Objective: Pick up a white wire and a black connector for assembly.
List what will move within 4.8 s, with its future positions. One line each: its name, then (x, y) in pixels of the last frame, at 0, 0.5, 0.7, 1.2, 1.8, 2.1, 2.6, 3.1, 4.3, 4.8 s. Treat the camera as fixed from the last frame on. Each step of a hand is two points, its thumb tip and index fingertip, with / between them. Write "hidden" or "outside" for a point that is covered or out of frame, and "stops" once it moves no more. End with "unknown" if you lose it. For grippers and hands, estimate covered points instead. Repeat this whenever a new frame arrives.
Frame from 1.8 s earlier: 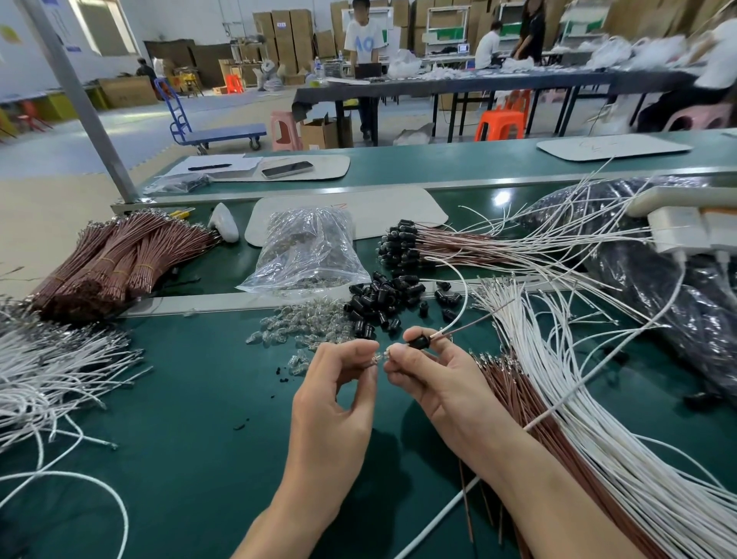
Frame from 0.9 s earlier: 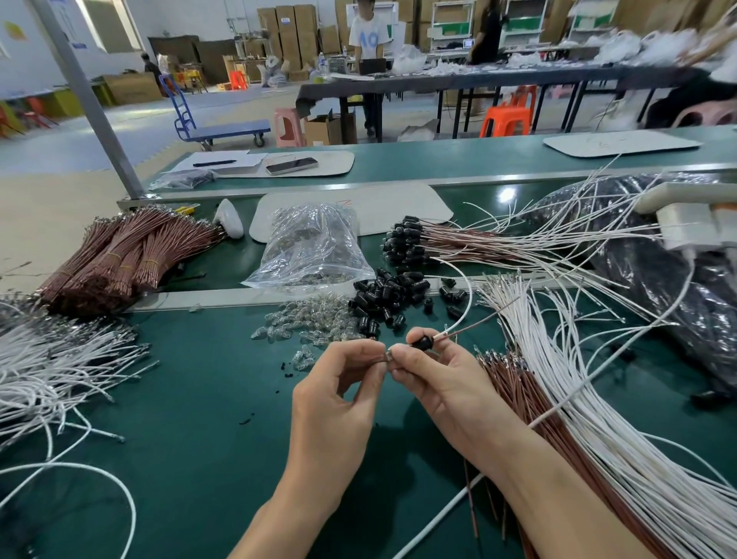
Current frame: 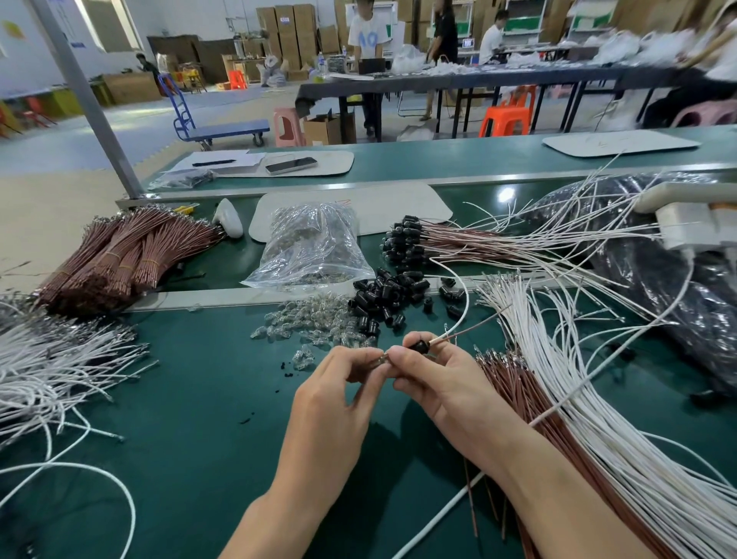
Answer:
black connector with white and brown wires: (421, 346) (420, 342) (403, 336) (397, 346) (389, 350) (391, 346) (386, 349) (387, 348) (373, 357) (374, 356)
small clear plastic insert: (381, 360) (381, 355) (366, 347) (377, 353) (371, 355) (372, 352) (374, 353) hidden hidden hidden
left hand: (388, 370)/(383, 358) (384, 367)/(385, 354) (371, 355)/(372, 344) (379, 359)/(379, 352) (377, 367)/(375, 350) (373, 359)/(378, 343) (376, 362)/(380, 351) (368, 361)/(372, 346) (371, 356)/(358, 387) (360, 349)/(345, 372)
right hand: (393, 353)/(401, 342) (398, 345)/(394, 336) (425, 315)/(398, 321) (405, 330)/(394, 344) (397, 337)/(385, 346) (403, 336)/(388, 336) (396, 342)/(380, 348) (399, 333)/(381, 337) (393, 346)/(382, 352) (382, 351)/(381, 352)

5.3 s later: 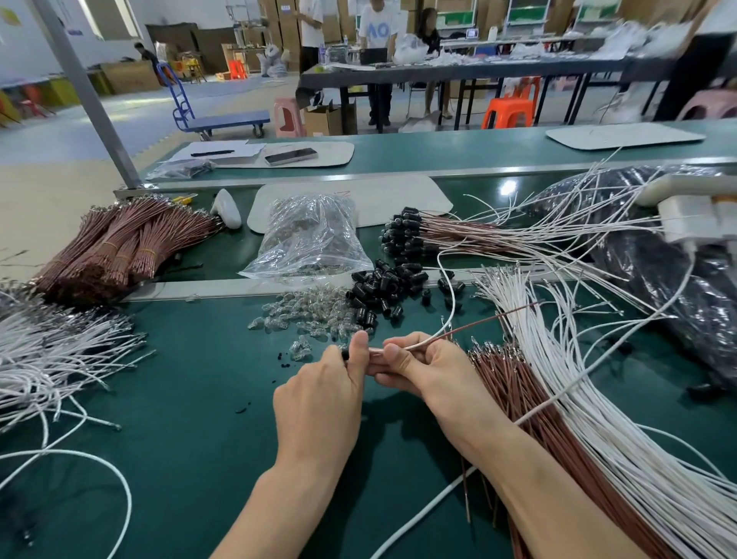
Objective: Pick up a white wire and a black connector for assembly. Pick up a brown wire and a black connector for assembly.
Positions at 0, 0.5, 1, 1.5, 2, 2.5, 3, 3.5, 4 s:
black connector with white and brown wires: (373, 350) (372, 336) (375, 341) (371, 344) (368, 345) (326, 301) (458, 156) hidden hidden
brown wire: hidden hidden hidden hidden hidden hidden hidden (452, 389) (446, 356)
left hand: (361, 343)/(341, 387) (375, 346)/(374, 355) (367, 340)/(353, 368) (355, 343)/(360, 375) (343, 328)/(356, 362) (203, 299)/(237, 326) (422, 173)/(417, 171) (449, 293)/(443, 288) (453, 395)/(441, 406)
right hand: (380, 343)/(376, 347) (385, 328)/(365, 337) (379, 339)/(363, 335) (370, 345)/(354, 346) (365, 337)/(360, 341) (420, 308)/(410, 295) (578, 124)/(564, 126) (548, 258)/(531, 254) (498, 322)/(482, 310)

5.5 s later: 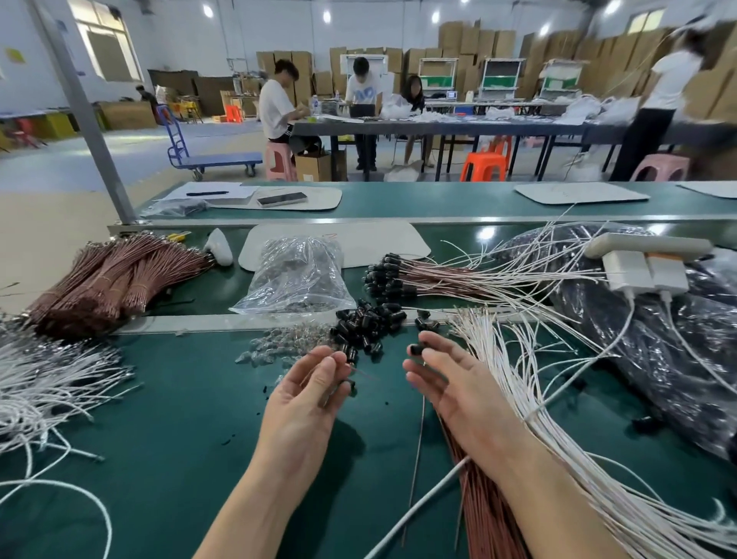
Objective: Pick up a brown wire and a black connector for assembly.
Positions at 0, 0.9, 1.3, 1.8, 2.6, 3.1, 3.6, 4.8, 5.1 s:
black connector: (417, 349) (407, 356) (406, 356) (402, 360) (395, 366) (393, 372) (554, 330) (438, 356) (418, 375)
brown wire: (334, 368) (304, 367) (304, 365) (307, 367) (434, 360) (451, 359) (580, 342) (477, 332) (458, 344)
white wire: hidden hidden hidden hidden hidden hidden (478, 363) (360, 327) (301, 361)
left hand: (331, 365)/(332, 349) (331, 361)/(328, 354) (332, 359)/(333, 355) (333, 362)/(330, 355) (362, 370)/(365, 366) (377, 372)/(381, 373) (476, 354)/(469, 374) (328, 320)/(349, 331) (292, 366)/(306, 363)
right hand: (423, 354)/(416, 337) (411, 365)/(405, 345) (409, 368)/(402, 343) (413, 362)/(403, 339) (408, 365)/(401, 348) (406, 365)/(393, 350) (576, 322)/(555, 322) (448, 340)/(419, 326) (422, 355)/(398, 351)

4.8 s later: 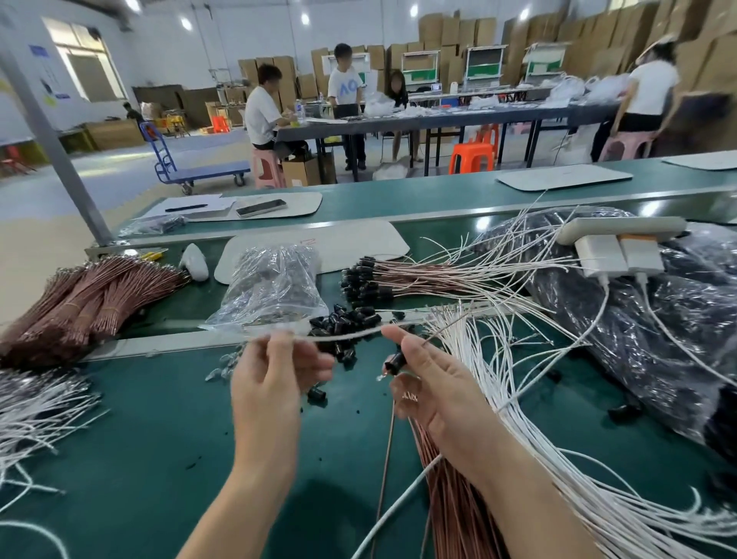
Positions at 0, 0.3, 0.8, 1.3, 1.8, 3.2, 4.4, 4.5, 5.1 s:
black connector: (395, 362) (379, 383) (369, 383) (404, 352) (417, 349) (417, 353) (354, 388) (353, 387) (346, 382)
brown wire: (438, 333) (420, 347) (414, 349) (466, 345) (470, 351) (466, 355) (423, 364) stops
white wire: (317, 338) (262, 377) (264, 389) (252, 378) (266, 370) (243, 374) (280, 397) (281, 398) (297, 386)
left hand: (283, 333)/(305, 343) (254, 383)/(267, 379) (328, 375)/(340, 384) (268, 366)/(286, 368) (252, 366)/(270, 368) (279, 368)/(294, 367) (347, 391)/(354, 389) (347, 393)/(358, 390) (330, 389)/(344, 381)
right hand: (401, 346)/(378, 332) (379, 362)/(360, 359) (375, 362)/(360, 355) (412, 352)/(404, 332) (429, 338)/(410, 342) (427, 340)/(408, 345) (355, 371)/(349, 373) (353, 372)/(347, 377) (372, 364)/(367, 369)

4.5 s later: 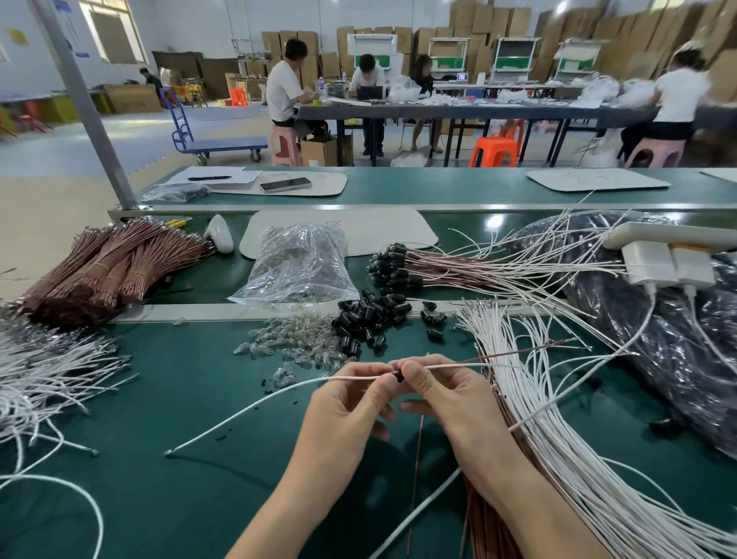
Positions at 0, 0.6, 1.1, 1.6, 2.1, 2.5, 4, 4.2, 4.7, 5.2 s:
black connector: (397, 375) (387, 369) (398, 375) (384, 367) (347, 349) (341, 349) (403, 367) (398, 370) (411, 367) (414, 371)
brown wire: (474, 358) (471, 361) (472, 360) (463, 362) (427, 340) (419, 341) (472, 353) stops
white wire: (322, 378) (339, 368) (349, 373) (352, 365) (462, 333) (482, 334) (475, 357) stops
left hand: (392, 380)/(399, 377) (373, 373)/(384, 367) (386, 380)/(392, 374) (371, 370)/(382, 366) (332, 349)/(345, 349) (327, 348)/(338, 347) (371, 369)/(383, 380) (372, 370)/(383, 380) (379, 374)/(392, 382) (382, 379)/(392, 387)
right hand: (402, 359)/(390, 364) (422, 353)/(413, 357) (407, 364)/(410, 351) (422, 349)/(410, 360) (532, 315)/(518, 324) (555, 314)/(527, 319) (419, 355)/(401, 353) (411, 360)/(396, 351) (398, 373)/(398, 361) (400, 376)/(395, 368)

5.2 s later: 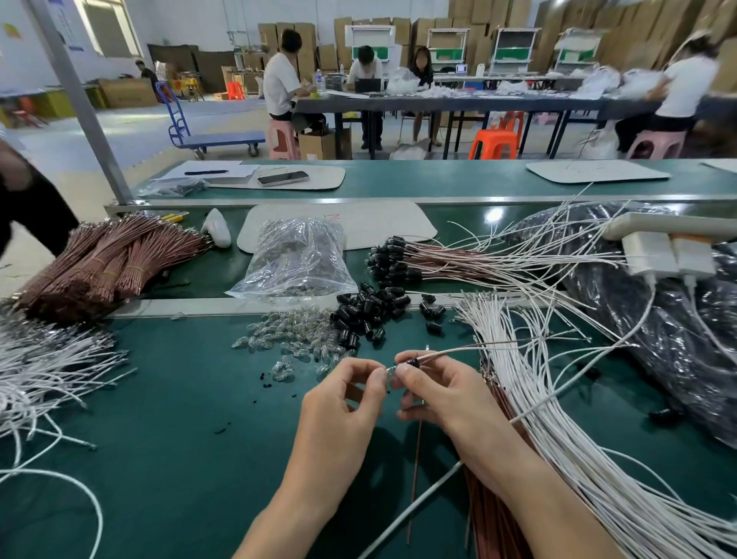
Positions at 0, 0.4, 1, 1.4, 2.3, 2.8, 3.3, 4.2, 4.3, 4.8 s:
black connector: (412, 363) (411, 363) (411, 359) (412, 358) (413, 359) (425, 353) (428, 352) (439, 346) stops
brown wire: (472, 346) (472, 348) (464, 338) (464, 337) (462, 336) (474, 337) (476, 337) (490, 339) stops
white wire: (474, 348) (476, 346) (473, 336) (473, 333) (472, 332) (485, 335) (488, 335) (498, 339) stops
left hand: (380, 371)/(390, 379) (383, 373)/(390, 384) (378, 374)/(387, 386) (381, 374)/(387, 385) (383, 374)/(389, 383) (341, 362)/(322, 355) (330, 366)/(333, 351) (390, 370)/(395, 355) (394, 372)/(401, 358) (399, 374)/(400, 361)
right hand: (398, 368)/(393, 360) (398, 367)/(390, 364) (393, 371)/(392, 349) (394, 373)/(394, 353) (393, 372)/(395, 350) (405, 364)/(408, 347) (407, 363)/(409, 346) (417, 356)/(420, 334) stops

